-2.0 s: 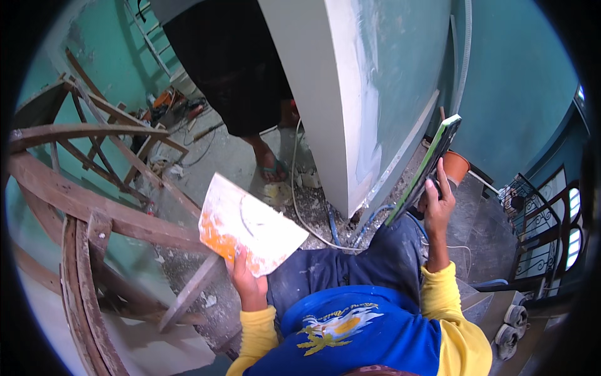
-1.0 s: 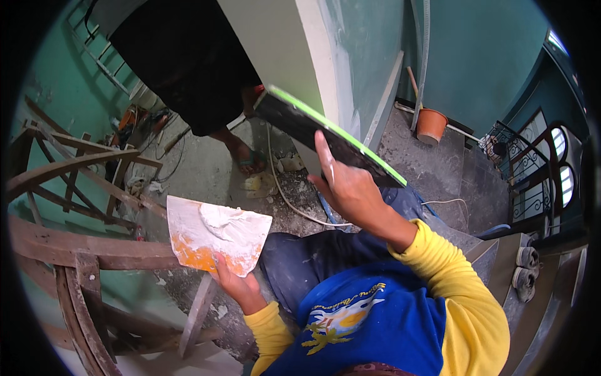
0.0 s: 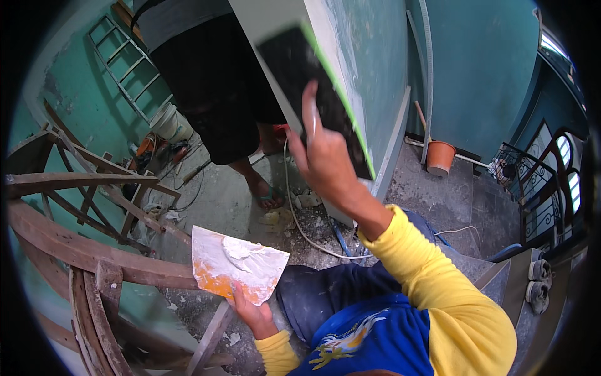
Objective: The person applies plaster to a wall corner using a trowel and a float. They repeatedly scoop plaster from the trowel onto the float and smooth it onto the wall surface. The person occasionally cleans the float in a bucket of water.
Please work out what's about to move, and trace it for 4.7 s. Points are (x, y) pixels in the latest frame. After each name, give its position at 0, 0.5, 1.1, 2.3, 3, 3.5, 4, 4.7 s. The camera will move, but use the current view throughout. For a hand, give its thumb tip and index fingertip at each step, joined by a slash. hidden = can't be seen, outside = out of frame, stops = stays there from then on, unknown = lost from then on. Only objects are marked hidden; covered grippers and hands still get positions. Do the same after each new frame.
orange plaster-covered scraper: (237, 263) (238, 263) (267, 255) (269, 218) (250, 248) (249, 252) (250, 254) (249, 258)
black and green plastering float: (316, 99) (381, 135) (373, 166) (339, 246) (331, 177) (346, 145) (345, 140) (346, 154)
left hand: (233, 284)/(226, 271) (237, 283)/(227, 271) (263, 279)/(251, 264) (282, 251)/(271, 239) (253, 269)/(237, 258) (250, 271)/(235, 260) (251, 274)/(236, 262) (251, 278)/(236, 266)
right hand: (291, 137)/(316, 84) (388, 149)/(399, 117) (380, 163)/(385, 149) (367, 250)/(347, 234) (329, 230)/(338, 185) (328, 190)/(341, 152) (328, 186)/(335, 163) (332, 191)/(336, 173)

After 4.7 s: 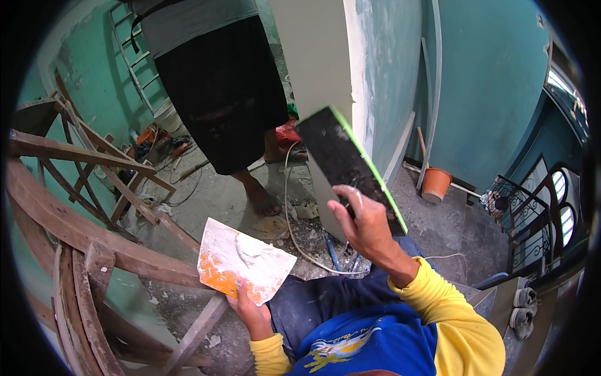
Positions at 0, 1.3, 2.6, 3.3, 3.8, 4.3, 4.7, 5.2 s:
orange plaster-covered scraper: (241, 261) (239, 265) (241, 265) (244, 266) (253, 266) (250, 270) (243, 273) (238, 269)
black and green plastering float: (351, 169) (350, 182) (379, 112) (400, 178) (368, 184) (370, 178) (377, 189) (346, 205)
right hand: (333, 204)/(340, 186) (332, 218)/(338, 204) (390, 128)/(390, 103) (403, 190)/(408, 170) (373, 197)/(376, 178) (371, 186)/(375, 169) (378, 196)/(387, 181) (326, 232)/(342, 201)

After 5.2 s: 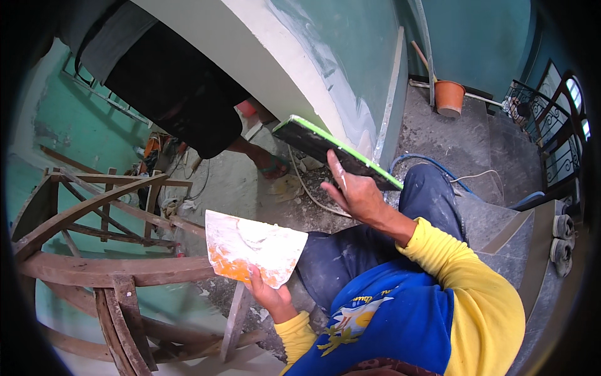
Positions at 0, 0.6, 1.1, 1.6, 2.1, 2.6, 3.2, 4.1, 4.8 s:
orange plaster-covered scraper: (253, 248) (255, 249) (258, 249) (261, 244) (259, 249) (259, 249) (259, 249) (261, 241) (258, 208)
black and green plastering float: (338, 153) (345, 140) (345, 135) (359, 162) (357, 189) (337, 94) (349, 112) (340, 101) (340, 210)
right hand: (325, 188)/(330, 151) (339, 174)/(334, 138) (342, 165)/(336, 125) (351, 188)/(342, 154) (362, 216)/(349, 184) (341, 102)/(349, 74) (355, 121)/(359, 98) (346, 103)/(351, 84) (371, 218)/(349, 196)

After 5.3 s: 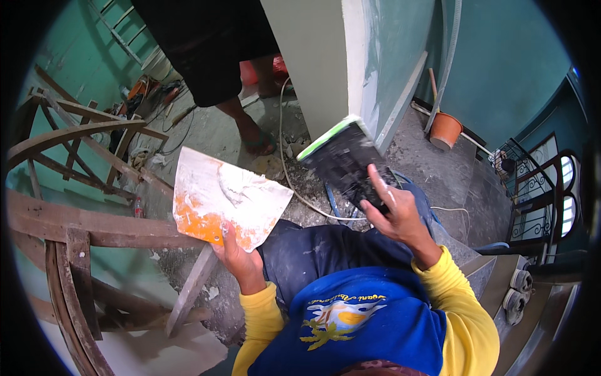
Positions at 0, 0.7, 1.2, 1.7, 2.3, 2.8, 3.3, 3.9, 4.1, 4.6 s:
orange plaster-covered scraper: (226, 198) (228, 205) (229, 210) (232, 209) (231, 212) (230, 213) (230, 214) stops
black and green plastering float: (349, 167) (370, 146) (366, 143) (364, 142) (359, 126) (359, 142) (352, 140) (350, 146) (354, 126) (338, 165)
right hand: (366, 204)/(371, 164) (362, 178)/(375, 142) (353, 179)/(372, 138) (350, 178)/(370, 135) (348, 170)/(374, 122) (340, 177)/(362, 133) (338, 188)/(361, 139) (334, 184)/(359, 140) (336, 176)/(365, 127) (336, 202)/(345, 162)

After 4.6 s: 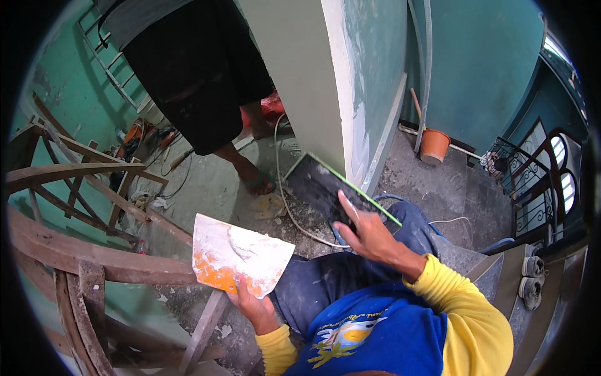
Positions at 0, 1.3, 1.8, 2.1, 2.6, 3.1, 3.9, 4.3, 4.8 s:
black and green plastering float: (338, 195) (366, 112) (366, 107) (382, 139) (362, 156) (356, 117) (355, 124) (356, 123) (355, 117)
right hand: (340, 229)/(344, 191) (375, 129)/(378, 101) (380, 124)/(383, 95) (393, 148)/(397, 125) (348, 209)/(364, 160) (332, 160)/(349, 102) (335, 170)/(348, 112) (334, 176)/(347, 113) (337, 167)/(351, 104)

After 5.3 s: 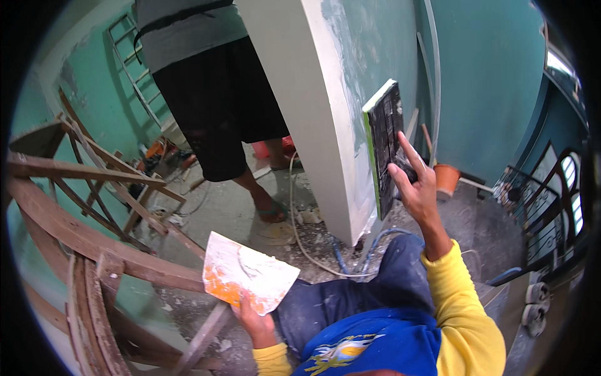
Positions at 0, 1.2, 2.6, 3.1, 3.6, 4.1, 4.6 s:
orange plaster-covered scraper: (246, 273) (254, 278) (281, 261) (278, 264) (279, 259) (283, 267) (283, 320)
black and green plastering float: (385, 147) (388, 177) (398, 242) (401, 220) (383, 169) (321, 239) (204, 224)
left hand: (245, 292)/(233, 279) (249, 296)/(241, 284) (279, 273)/(274, 264) (274, 277)/(269, 267) (273, 273)/(273, 262) (280, 280)/(278, 272) (278, 335)/(276, 325)
right hand: (390, 168)/(401, 132) (396, 186)/(396, 164) (404, 246)/(405, 231) (408, 228)/(411, 208) (391, 187)/(394, 160) (347, 253)/(332, 227) (225, 229)/(205, 203)

